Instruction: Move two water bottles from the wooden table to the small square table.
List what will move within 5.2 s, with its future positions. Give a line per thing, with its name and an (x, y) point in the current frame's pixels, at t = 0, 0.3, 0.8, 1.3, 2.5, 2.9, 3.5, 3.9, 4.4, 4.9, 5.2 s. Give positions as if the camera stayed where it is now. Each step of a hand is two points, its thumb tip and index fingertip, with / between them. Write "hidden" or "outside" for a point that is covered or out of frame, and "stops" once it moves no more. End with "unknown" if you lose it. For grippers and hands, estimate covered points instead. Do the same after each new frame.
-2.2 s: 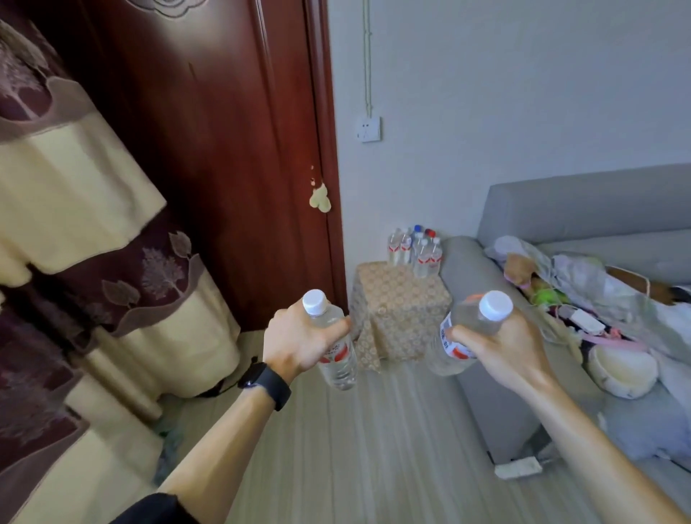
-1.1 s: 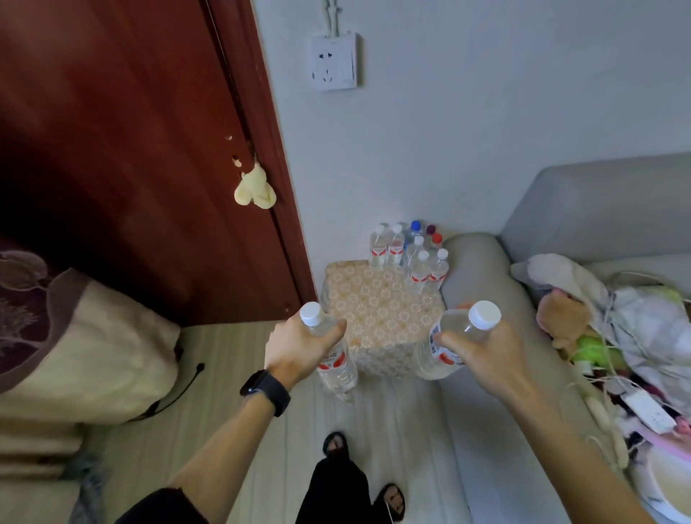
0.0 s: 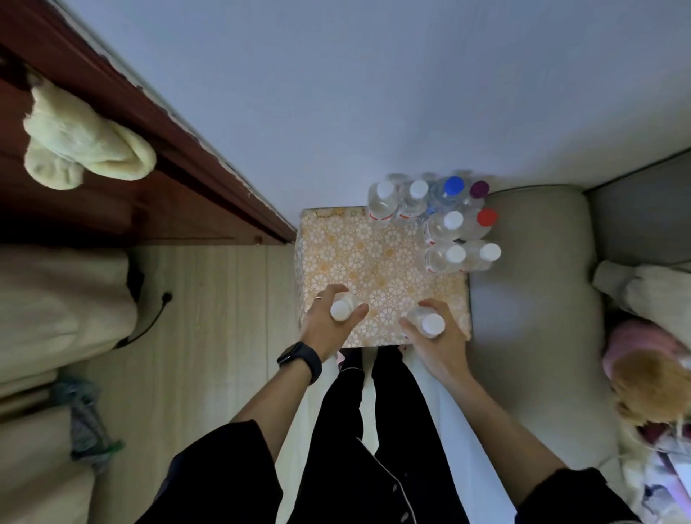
small white-capped water bottle with red label: (343, 307) (361, 308) (370, 315) (374, 289) (384, 226) (387, 226) (387, 238) (387, 238) hidden hidden hidden
small white-capped water bottle with red label: (424, 321) (417, 312) (417, 313) (416, 287) (412, 223) (416, 221) (421, 233) (421, 233) hidden hidden hidden
left hand: (369, 304)/(350, 291) (386, 310)/(367, 294) (381, 331)/(373, 291) (382, 298)/(378, 272) (396, 233)/(390, 216) (393, 244)/(386, 210) (394, 288)/(386, 250) (299, 312)/(288, 277) outside outside unknown
right hand: (401, 321)/(418, 305) (397, 317)/(413, 299) (406, 339)/(418, 292) (420, 300)/(420, 282) (416, 231)/(415, 212) (422, 241)/(422, 212) (448, 310)/(444, 294) (380, 326)/(373, 306) outside unknown

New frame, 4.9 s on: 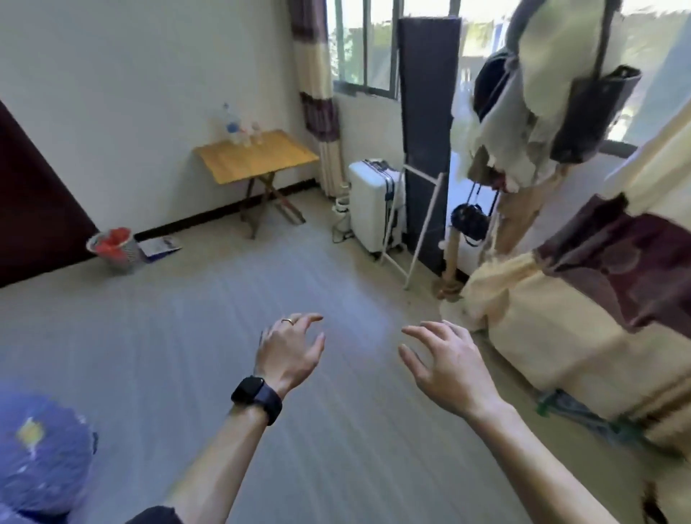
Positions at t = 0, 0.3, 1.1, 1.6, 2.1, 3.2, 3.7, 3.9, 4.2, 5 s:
small white-capped water bottle with red label: (245, 136) (245, 136) (245, 136) (245, 136) (245, 136) (245, 136) (245, 136) (242, 136) (243, 138) (250, 158)
small white-capped water bottle with red label: (257, 133) (257, 133) (257, 133) (257, 133) (257, 133) (257, 133) (257, 133) (256, 132) (259, 137) (264, 155)
left hand: (322, 332)/(320, 316) (230, 227)/(229, 214) (222, 97)/(219, 86) (226, 90)/(224, 82) (237, 88)/(235, 85) (243, 118)/(243, 119) (239, 110)/(233, 108) (241, 115)/(234, 115) (242, 117)/(238, 120) (245, 135)/(243, 133)
right hand: (401, 346)/(403, 328) (300, 219)/(304, 206) (279, 84)/(279, 77) (266, 82)/(267, 77) (269, 77)/(270, 75) (262, 109)/(264, 113) (249, 107)/(253, 105) (246, 111)/(253, 110) (248, 117)/(252, 120) (253, 130)/(254, 132)

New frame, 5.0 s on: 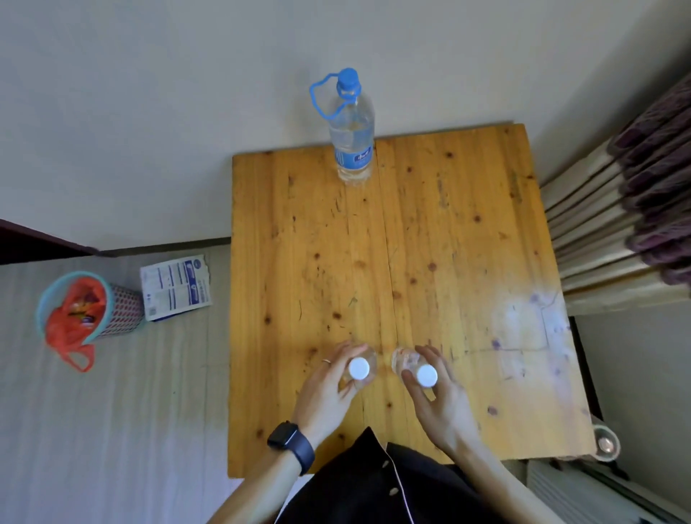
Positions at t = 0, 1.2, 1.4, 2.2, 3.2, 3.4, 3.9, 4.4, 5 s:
small white-capped water bottle with red label: (362, 366) (369, 382) (413, 418) outside hidden hidden hidden hidden hidden
small white-capped water bottle with red label: (413, 366) (451, 433) (502, 518) outside hidden hidden hidden hidden hidden
left hand: (366, 378)/(366, 347) (396, 392)/(373, 378) (460, 449)/(435, 419) outside unknown
right hand: (408, 373)/(414, 349) (446, 446)/(471, 431) outside outside unknown

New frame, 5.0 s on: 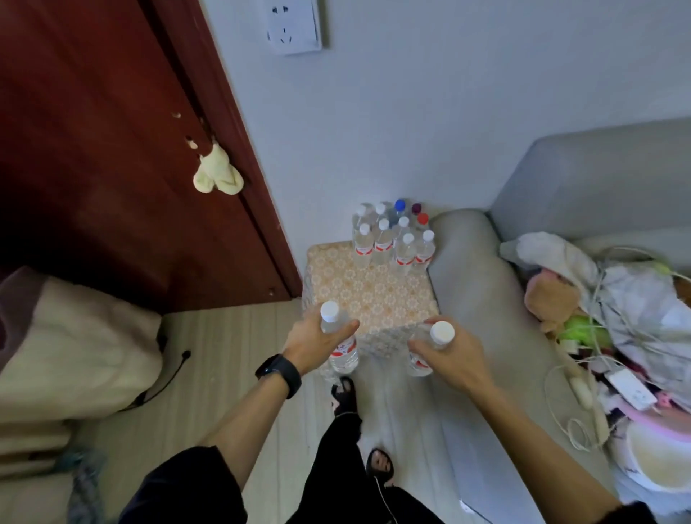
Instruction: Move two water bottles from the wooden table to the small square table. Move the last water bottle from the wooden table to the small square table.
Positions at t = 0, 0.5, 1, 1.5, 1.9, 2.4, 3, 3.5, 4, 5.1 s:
small white-capped water bottle with red label: (339, 338) (347, 274) (349, 286) (340, 291) (346, 281) (368, 244) (368, 246) (367, 244) (369, 218) hidden
small white-capped water bottle with red label: (429, 348) (396, 281) (393, 284) (400, 292) (402, 277) (386, 238) (385, 243) (385, 242) (388, 207) hidden
left hand: (357, 321)/(342, 318) (363, 278)/(349, 268) (359, 290)/(348, 279) (347, 295)/(338, 283) (348, 284)/(341, 281) (368, 247)/(361, 243) (372, 247)/(364, 245) (370, 249)/(364, 238) (367, 221)/(361, 211) outside
right hand: (410, 344)/(423, 331) (385, 271)/(398, 271) (382, 283)/(399, 276) (392, 295)/(406, 288) (395, 274)/(411, 276) (382, 237)/(395, 233) (383, 245)/(392, 239) (383, 253)/(390, 233) (396, 213)/(393, 210) outside

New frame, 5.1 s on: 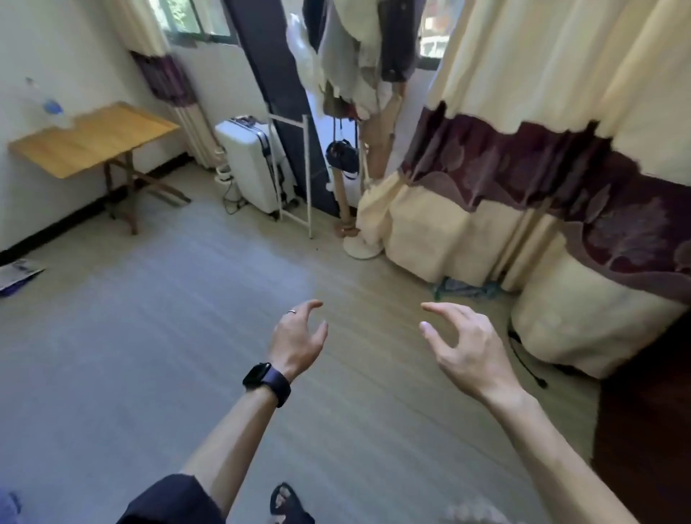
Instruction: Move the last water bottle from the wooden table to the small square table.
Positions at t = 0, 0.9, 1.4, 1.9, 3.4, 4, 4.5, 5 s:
left hand: (327, 323)/(320, 305) outside outside outside outside outside (4, 70)/(4, 66) (32, 80)/(33, 80)
right hand: (424, 329)/(422, 311) (27, 57)/(26, 33) (26, 51)/(21, 36) outside outside outside (11, 83)/(28, 86) (28, 99)/(52, 99)

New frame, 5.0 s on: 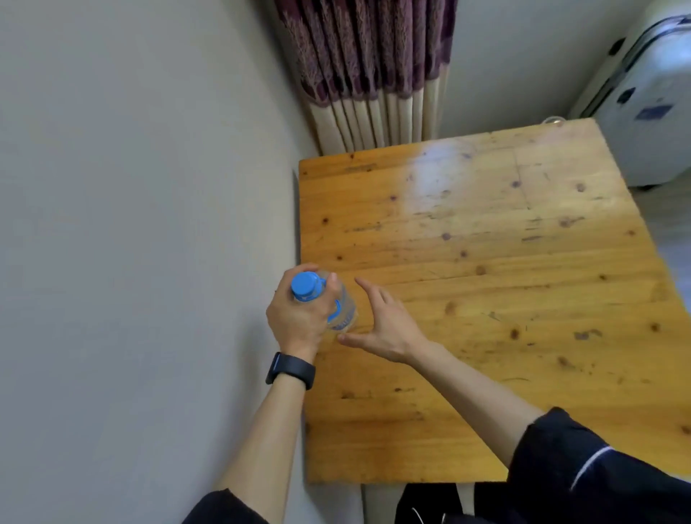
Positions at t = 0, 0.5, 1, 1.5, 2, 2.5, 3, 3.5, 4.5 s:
large water bottle with blue cap and handle: (327, 301) (291, 295) (372, 316) (638, 362) outside outside hidden hidden hidden
left hand: (334, 273)/(318, 270) (288, 258)/(283, 258) (356, 280)/(352, 284) outside outside unknown
right hand: (338, 337)/(357, 277) (303, 322)/(313, 277) (387, 357)/(398, 300) (667, 435)/outside outside unknown

